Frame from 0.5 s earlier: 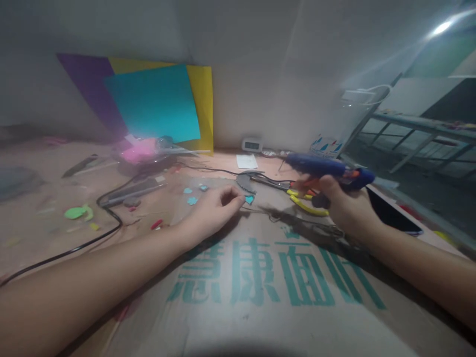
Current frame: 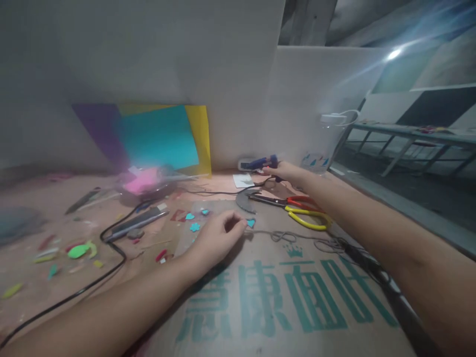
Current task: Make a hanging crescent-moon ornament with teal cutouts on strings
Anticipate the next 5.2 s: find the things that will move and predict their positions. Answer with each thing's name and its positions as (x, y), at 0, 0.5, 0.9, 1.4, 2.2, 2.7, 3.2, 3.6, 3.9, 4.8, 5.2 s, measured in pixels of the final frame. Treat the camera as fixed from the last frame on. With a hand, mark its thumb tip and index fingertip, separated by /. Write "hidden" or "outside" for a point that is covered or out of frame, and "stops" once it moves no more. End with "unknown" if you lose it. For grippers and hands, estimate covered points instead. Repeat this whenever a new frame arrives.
left hand: (247, 220)/(245, 228) (247, 220)/(245, 228) (250, 222)/(247, 231) (250, 224)/(248, 232) (253, 227)/(249, 233) (252, 225)/(249, 238) (254, 230)/(250, 234) (252, 226)/(249, 234) (250, 230)/(249, 237) stops

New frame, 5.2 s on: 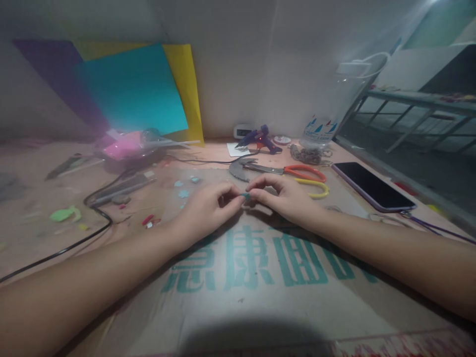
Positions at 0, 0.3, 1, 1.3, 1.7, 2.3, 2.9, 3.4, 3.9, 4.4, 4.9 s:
small teal cutout: (247, 196) (247, 193) (245, 194) (248, 184) (248, 184) (244, 193) (245, 192) (243, 196) (244, 203) (246, 200) (244, 197)
thin grey string: hidden hidden hidden (245, 199) (243, 199) (240, 186) (246, 182) (247, 190) (246, 193) stops
left hand: (242, 198)/(240, 205) (245, 199)/(244, 199) (241, 194)/(241, 197) (241, 190)/(239, 191) (236, 188)/(236, 184) (232, 186)/(240, 175) (244, 199)/(248, 179) (240, 200)/(249, 183) (241, 206)/(253, 178) (243, 206)/(253, 181) (245, 203)/(251, 181)
right hand: (250, 191)/(248, 193) (252, 188)/(251, 192) (249, 196)/(248, 199) (251, 188)/(250, 191) (252, 188)/(251, 191) (249, 194)/(249, 199) (249, 194)/(250, 199) (247, 200)/(246, 204) (253, 190)/(244, 170) (247, 195)/(246, 195) (248, 196)/(246, 197)

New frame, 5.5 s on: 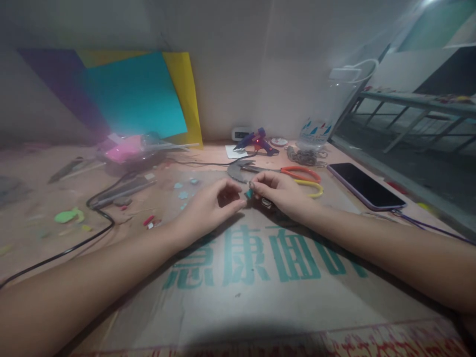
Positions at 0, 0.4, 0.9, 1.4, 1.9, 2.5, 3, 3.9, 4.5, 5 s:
blue hot glue gun: (256, 140) (256, 140) (256, 140) (256, 140) (256, 140) (256, 140) (256, 140) (256, 140) (263, 131) (292, 156)
small teal cutout: (249, 194) (246, 195) (238, 183) (243, 188) (246, 196) (247, 198) (243, 190) (240, 188) (240, 185) (238, 183)
thin grey string: (262, 203) (256, 206) (250, 197) (250, 201) (249, 204) (248, 207) (246, 201) (267, 201) (264, 201) (260, 200)
left hand: (244, 202)/(243, 193) (242, 198)/(243, 203) (237, 187)/(236, 195) (239, 191)/(239, 199) (243, 197)/(241, 206) (243, 201)/(242, 209) (240, 192)/(239, 200) (234, 189)/(234, 197) (234, 188)/(235, 194) (232, 185)/(233, 192)
right hand: (250, 184)/(252, 189) (247, 187)/(250, 191) (254, 202)/(257, 206) (250, 196)/(251, 195) (253, 199)/(253, 199) (251, 202)/(254, 201) (251, 204)/(252, 202) (270, 159)/(271, 143) (271, 147)/(272, 141) (280, 166)/(277, 168)

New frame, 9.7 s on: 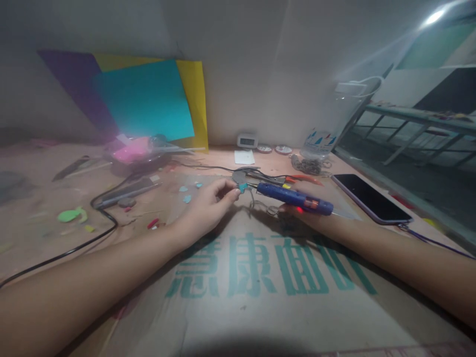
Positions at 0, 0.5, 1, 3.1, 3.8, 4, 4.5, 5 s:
blue hot glue gun: (294, 199) (294, 201) (295, 203) (262, 144) stops
thin grey string: (266, 208) (267, 209) (267, 210) (273, 210) (271, 209) (254, 201) (249, 202) (248, 199)
left hand: (239, 191)/(237, 197) (239, 193)/(238, 200) (240, 194)/(238, 201) (241, 196)/(242, 202) (242, 191)/(242, 196) (241, 189)/(241, 195) (243, 192)/(241, 198) (244, 199)/(246, 197)
right hand: (278, 204)/(291, 206) (277, 206)/(289, 205) (279, 207)/(288, 206) (261, 151)/(263, 148) (269, 162)/(266, 164) (253, 190)/(248, 189) (245, 197)/(245, 198) (251, 192)/(252, 192)

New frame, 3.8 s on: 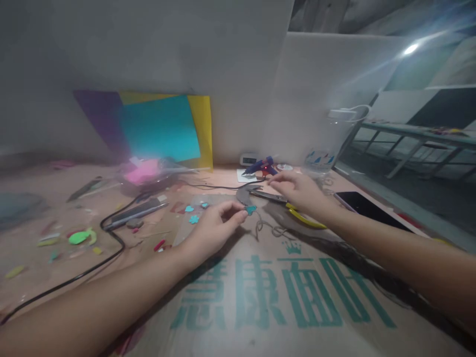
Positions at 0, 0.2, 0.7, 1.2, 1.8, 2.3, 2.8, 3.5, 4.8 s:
small teal cutout: (251, 209) (249, 205) (248, 208) (251, 206) (248, 207) (252, 218) (250, 227) stops
thin grey string: (275, 230) (258, 221) (254, 223) (253, 220) (252, 221) (249, 227) (248, 234) (264, 238) (265, 236)
left hand: (246, 212)/(246, 217) (246, 210)/(245, 215) (248, 213)/(246, 219) (249, 220)/(250, 218) (262, 233)/(258, 239) (248, 216)/(246, 221) (249, 220)/(249, 221) (252, 225)/(250, 224) (251, 227)/(252, 226)
right hand: (271, 182)/(269, 184) (257, 210)/(252, 209) (250, 218)/(250, 219) (255, 213)/(256, 213) (256, 212)/(257, 213) (260, 222)/(259, 223) (259, 231)/(259, 232) (260, 225)/(259, 224) (254, 223)/(255, 224)

